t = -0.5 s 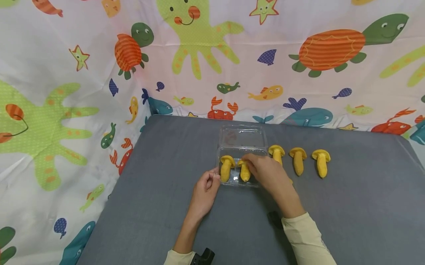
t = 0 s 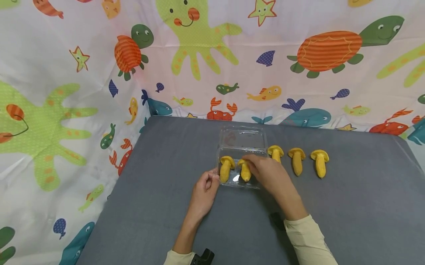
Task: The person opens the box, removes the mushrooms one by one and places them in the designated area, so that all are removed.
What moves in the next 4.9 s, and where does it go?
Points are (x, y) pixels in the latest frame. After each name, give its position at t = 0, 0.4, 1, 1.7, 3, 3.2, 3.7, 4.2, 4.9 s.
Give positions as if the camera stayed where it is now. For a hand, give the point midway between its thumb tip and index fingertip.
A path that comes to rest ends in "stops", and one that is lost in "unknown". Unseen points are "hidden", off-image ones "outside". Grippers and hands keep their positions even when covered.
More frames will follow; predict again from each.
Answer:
yellow toy mushroom: (246, 169) (252, 168) (271, 168) (291, 170) (306, 189) (306, 191) (305, 193) stops
right hand: (246, 161) (253, 160) (273, 160) (292, 162) (306, 179) (307, 181) (306, 183) stops

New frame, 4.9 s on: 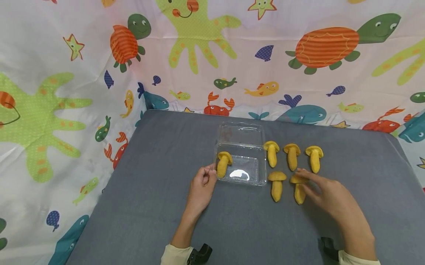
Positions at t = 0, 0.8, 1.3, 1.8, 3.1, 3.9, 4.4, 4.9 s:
yellow toy mushroom: (223, 163) (223, 163) (223, 163) (223, 163) (222, 165) (227, 164) (232, 163) (244, 159)
right hand: (299, 180) (290, 167) (271, 154) (243, 156) (228, 158) (232, 154) (236, 151) (248, 147)

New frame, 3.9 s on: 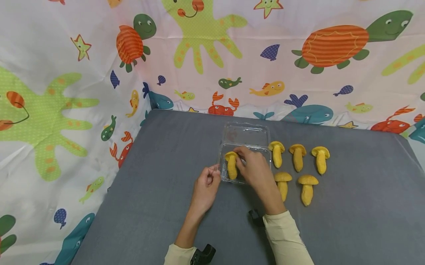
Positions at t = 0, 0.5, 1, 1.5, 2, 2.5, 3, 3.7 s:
yellow toy mushroom: (232, 164) (237, 163) (249, 159) (265, 158) (284, 159) (305, 160) (323, 166) (331, 181)
right hand: (236, 154) (241, 151) (253, 147) (269, 148) (290, 149) (310, 149) (331, 156) (337, 171)

